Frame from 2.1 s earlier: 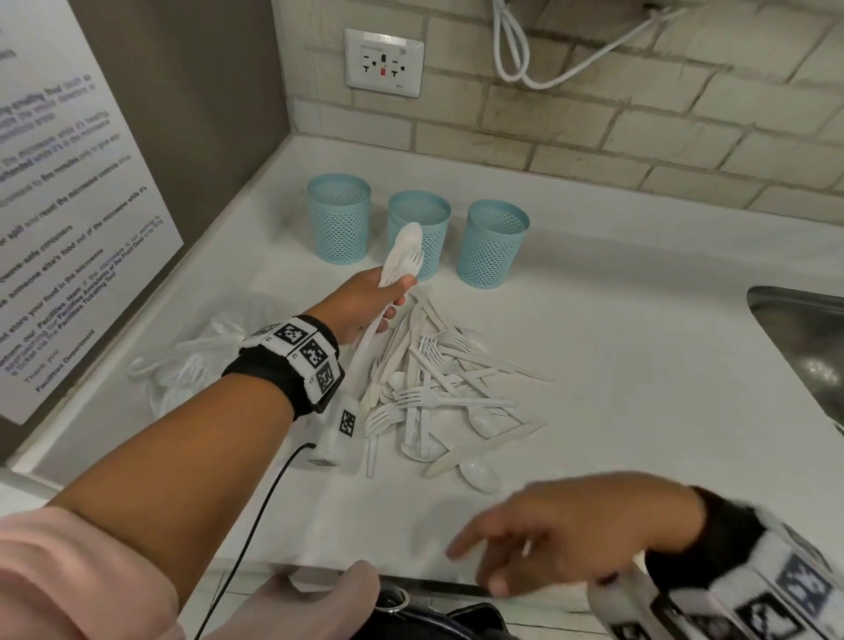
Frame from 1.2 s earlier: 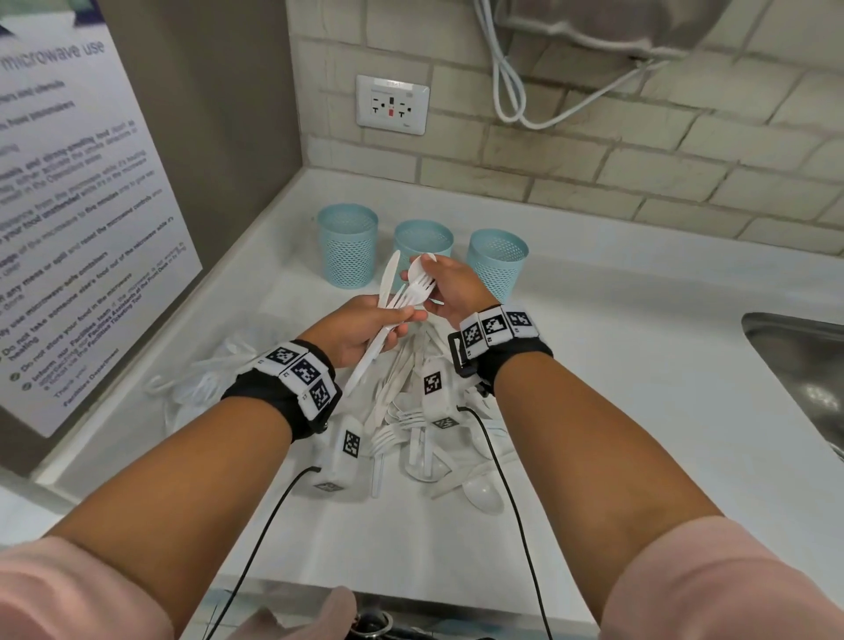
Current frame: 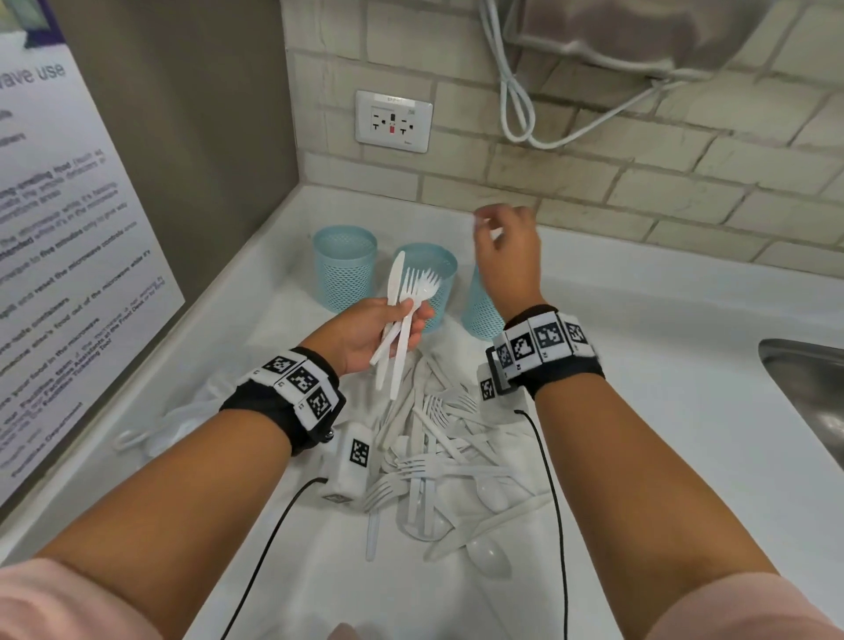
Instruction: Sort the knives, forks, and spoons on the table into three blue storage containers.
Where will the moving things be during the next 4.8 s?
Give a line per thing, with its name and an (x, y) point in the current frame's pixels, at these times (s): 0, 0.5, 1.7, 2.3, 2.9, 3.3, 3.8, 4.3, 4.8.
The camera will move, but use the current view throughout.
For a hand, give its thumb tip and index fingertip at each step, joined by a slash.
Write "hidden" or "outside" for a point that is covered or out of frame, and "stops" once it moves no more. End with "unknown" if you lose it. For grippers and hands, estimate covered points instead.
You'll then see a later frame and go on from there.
white plastic spoon: (496, 238) (505, 266) stops
pair of white plastic forks: (405, 321) (396, 313) (452, 250) (424, 260) stops
white plastic knife: (389, 317) (378, 317) (367, 316) (354, 194) (359, 216) (361, 229) (365, 243) stops
bunch of white plastic knives: (397, 416) (397, 416) (397, 416) (397, 416) (397, 416) (397, 416) (393, 398) (403, 362) (412, 352)
white plastic knife: hidden hidden hidden hidden hidden hidden hidden (499, 337) (464, 360)
left hand: (413, 302)/(429, 310) (399, 290)/(418, 296) (373, 275)/(391, 272) (342, 147)/(361, 137) (349, 206)/(342, 185) (422, 386)/(396, 386) (409, 375)/(399, 375) (417, 350)/(412, 359) (444, 340)/(443, 343)
right hand: (484, 219)/(480, 211) (419, 268)/(413, 271) (447, 238)/(448, 235) (475, 212)/(466, 201) (466, 332)/(465, 327) (435, 381)/(455, 369) (464, 352)/(471, 362) (470, 327)/(479, 331) (463, 389)/(476, 373)

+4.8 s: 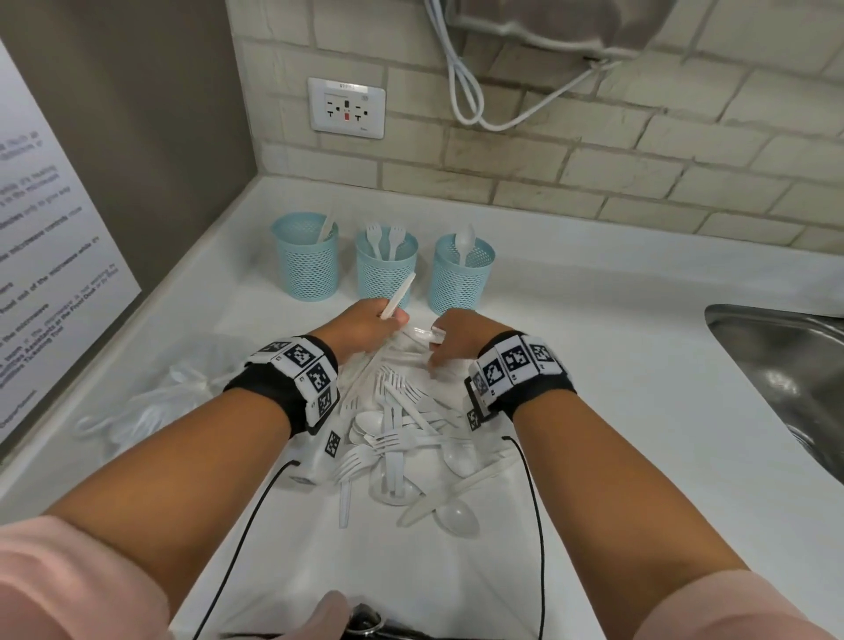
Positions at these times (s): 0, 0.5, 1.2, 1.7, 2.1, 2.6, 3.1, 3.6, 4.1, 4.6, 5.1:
bunch of white plastic knives: (376, 330) (385, 305) (380, 324) (361, 331) (356, 301) (343, 292) (353, 332) (341, 325) (340, 322) (344, 305) (410, 277)
white plastic knife: (429, 337) (463, 286) (410, 328) (471, 258) (402, 308) (429, 296) (427, 284) (390, 321) (395, 314) (413, 317) hidden
white plastic fork: hidden (396, 297) (389, 294) (363, 288) (331, 275) (313, 272) (336, 294) (311, 280) (310, 275) (274, 270) (336, 308)
left hand: (406, 317)/(406, 320) (405, 282)/(417, 305) (401, 299)/(419, 306) (382, 299)/(391, 303) (344, 269)/(357, 265) (324, 265)/(330, 255) (342, 283)/(345, 271) (316, 270)/(323, 250) (304, 263)/(316, 248) (275, 259)/(291, 247) (340, 295)/(357, 292)
right hand: (428, 364)/(441, 348) (461, 246)/(444, 257) (417, 260)/(390, 273) (492, 245)/(483, 240) (360, 312)/(375, 315) (392, 287)/(399, 292) (437, 252)/(416, 258) (339, 321)/(360, 334) (363, 329)/(367, 339) (387, 315)/(387, 327) (396, 273)/(395, 263)

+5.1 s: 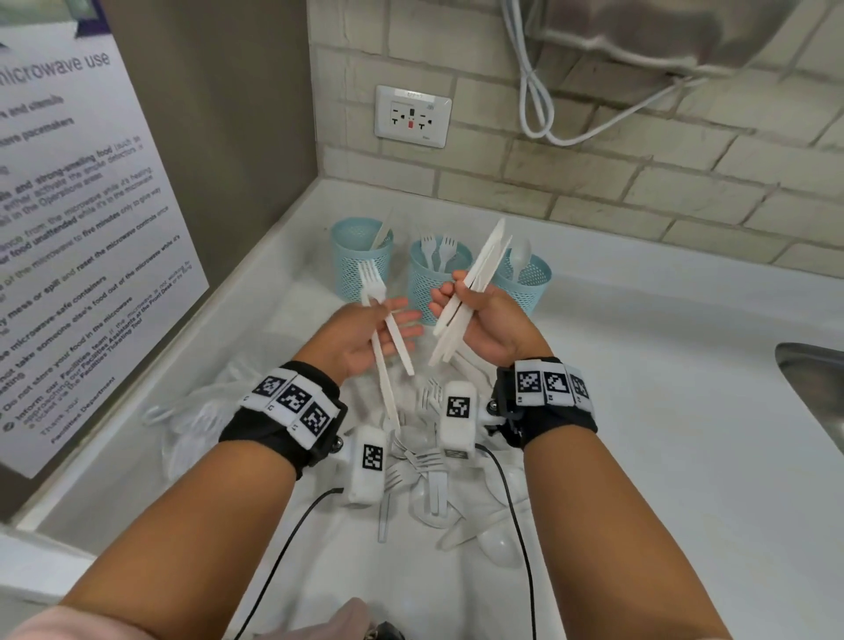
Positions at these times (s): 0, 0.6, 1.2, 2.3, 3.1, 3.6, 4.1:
bunch of white plastic knives: (468, 293) (483, 251) (454, 297) (449, 269) (420, 270) (395, 205) (385, 235)
white plastic fork: (388, 317) (390, 312) (329, 261) (396, 325) (373, 314) (321, 285) (334, 289)
left hand: (393, 305)/(410, 302) (394, 299)/(413, 296) (324, 251)/(336, 238) (401, 310)/(426, 310) (380, 293)/(397, 296) (324, 266)/(343, 266) (337, 275)/(356, 276)
right hand: (452, 287)/(452, 277) (459, 250)/(451, 259) (417, 305)/(423, 315) (431, 260)/(433, 239) (401, 273)/(405, 279) (383, 198)/(387, 209) (385, 204)/(417, 191)

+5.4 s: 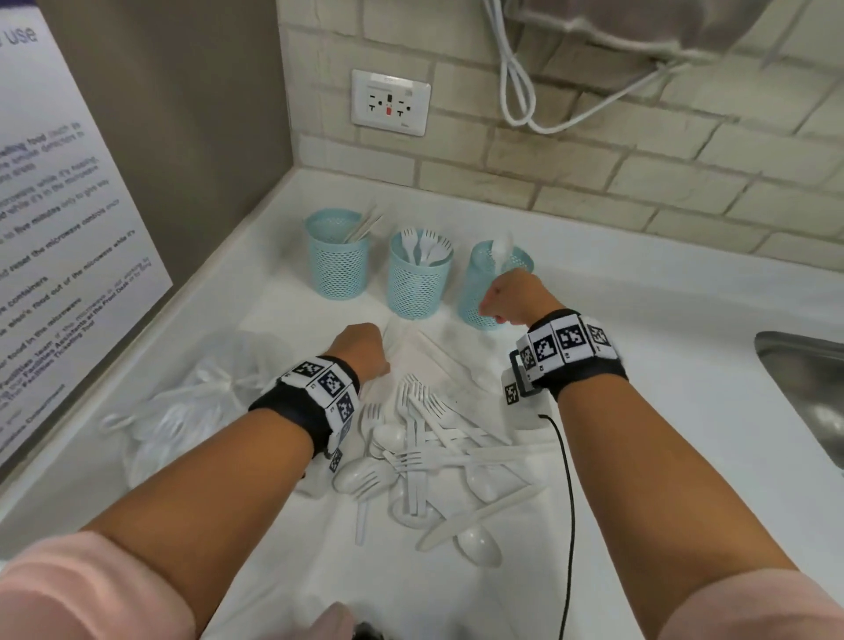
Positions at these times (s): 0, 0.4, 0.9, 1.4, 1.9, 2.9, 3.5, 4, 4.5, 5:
white plastic spoon: hidden hidden hidden (525, 313) (469, 387) (448, 300) (431, 301) (429, 308) (439, 322) (466, 321)
white plastic spoon: hidden hidden hidden hidden hidden (381, 344) (404, 348) (402, 355) (386, 308) (393, 300)
white plastic fork: hidden hidden hidden hidden hidden (369, 306) (393, 311) (400, 312) (362, 272) (338, 271)
white plastic fork: hidden hidden hidden hidden hidden (440, 303) (418, 304) (415, 307) (369, 263) (346, 269)
white plastic knife: hidden hidden hidden hidden hidden (346, 268) (373, 304) (386, 300) (339, 265) (310, 265)
left hand: (385, 364)/(368, 345) (377, 359)/(374, 358) (445, 407)/(399, 388) (438, 405)/(405, 392) (423, 385)/(407, 397) (361, 274)/(365, 272) (400, 309)/(413, 299) (415, 314)/(422, 301) (370, 272)/(372, 256) (343, 262)/(340, 249)
right hand: (488, 311)/(490, 317) (474, 390)/(490, 366) (478, 383)/(491, 378) (548, 312)/(549, 312) (453, 404)/(480, 395) (432, 283)/(418, 290) (417, 286)/(397, 287) (413, 280)/(387, 301) (405, 295)/(402, 327) (428, 310)/(433, 313)

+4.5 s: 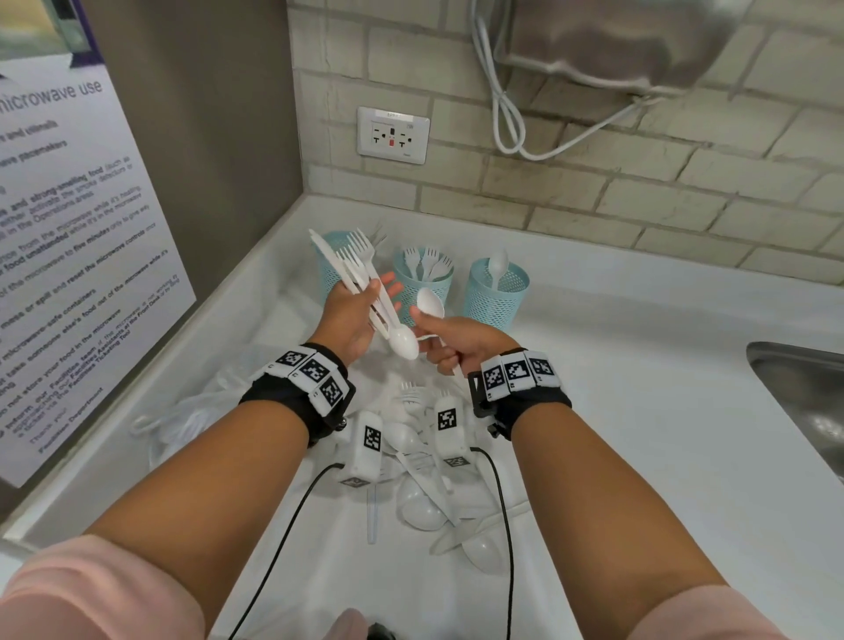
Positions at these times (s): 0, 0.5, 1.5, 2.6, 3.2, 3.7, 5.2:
white plastic spoon: (442, 333) (467, 331) (454, 323) (517, 228) (511, 270) stops
white plastic spoon: (392, 321) (398, 312) (448, 307) (512, 228) (504, 270) stops
white plastic fork: (369, 288) (347, 287) (402, 311) (399, 304) (389, 314) (473, 228) (428, 262)
white plastic fork: (376, 280) (355, 285) (408, 309) (410, 304) (400, 308) (478, 225) hidden
white plastic knife: (348, 281) (321, 282) (380, 293) (382, 299) (372, 305) (361, 302) (390, 232)
left hand: (377, 287)/(378, 274) (352, 278)/(349, 267) (405, 313)/(398, 301) (409, 301)/(415, 293) (398, 300)/(410, 305) (381, 289)/(397, 300) (342, 291)/(357, 292)
right hand: (410, 308)/(408, 338) (431, 322)/(436, 325) (447, 295)/(444, 294) (503, 219)/(511, 204) (407, 272)/(396, 270) (497, 206)/(499, 203) (418, 207)/(428, 192)

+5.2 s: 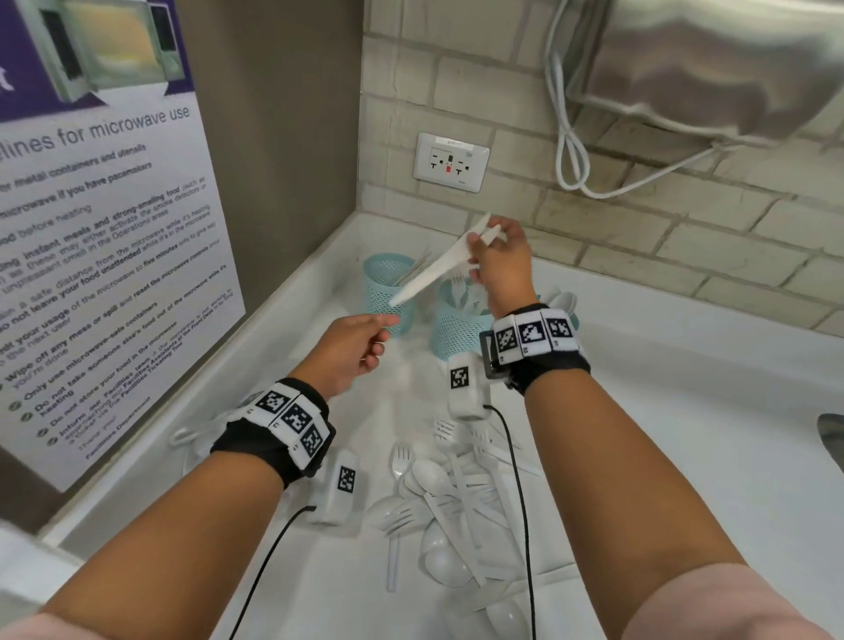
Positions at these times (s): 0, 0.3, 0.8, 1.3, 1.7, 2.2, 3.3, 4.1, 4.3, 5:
white plastic knife: (442, 264) (427, 254) (405, 272) stops
white plastic knife: (514, 587) (514, 587) (514, 587) (514, 587) (497, 538) (479, 488) (420, 352) (426, 342) (423, 337) (432, 336)
white plastic spoon: (504, 616) (504, 616) (504, 616) (504, 616) hidden hidden (424, 401) (438, 412) (434, 413) (422, 415)
white plastic knife: hidden hidden hidden hidden (495, 410) (521, 427) (495, 378) (489, 352) stops
white plastic fork: hidden hidden hidden hidden hidden hidden hidden (468, 371) (467, 373) (450, 376)
left hand: (387, 317)/(401, 320) (365, 327)/(375, 325) (424, 458)/(386, 454) (491, 583)/(466, 483) (536, 630)/(533, 550) (472, 494)/(469, 477) (422, 362)/(425, 367) (456, 367)/(469, 377) (469, 377)/(467, 376) (463, 397)/(459, 377)
right hand: (472, 239)/(484, 225) (447, 225)/(452, 216) (462, 315)/(465, 316) (490, 431)/(508, 422) (528, 438)/(523, 417) (551, 480)/(551, 465) (485, 405)/(504, 410) (455, 364)/(436, 374) (450, 361)/(431, 365) (506, 315)/(471, 315)

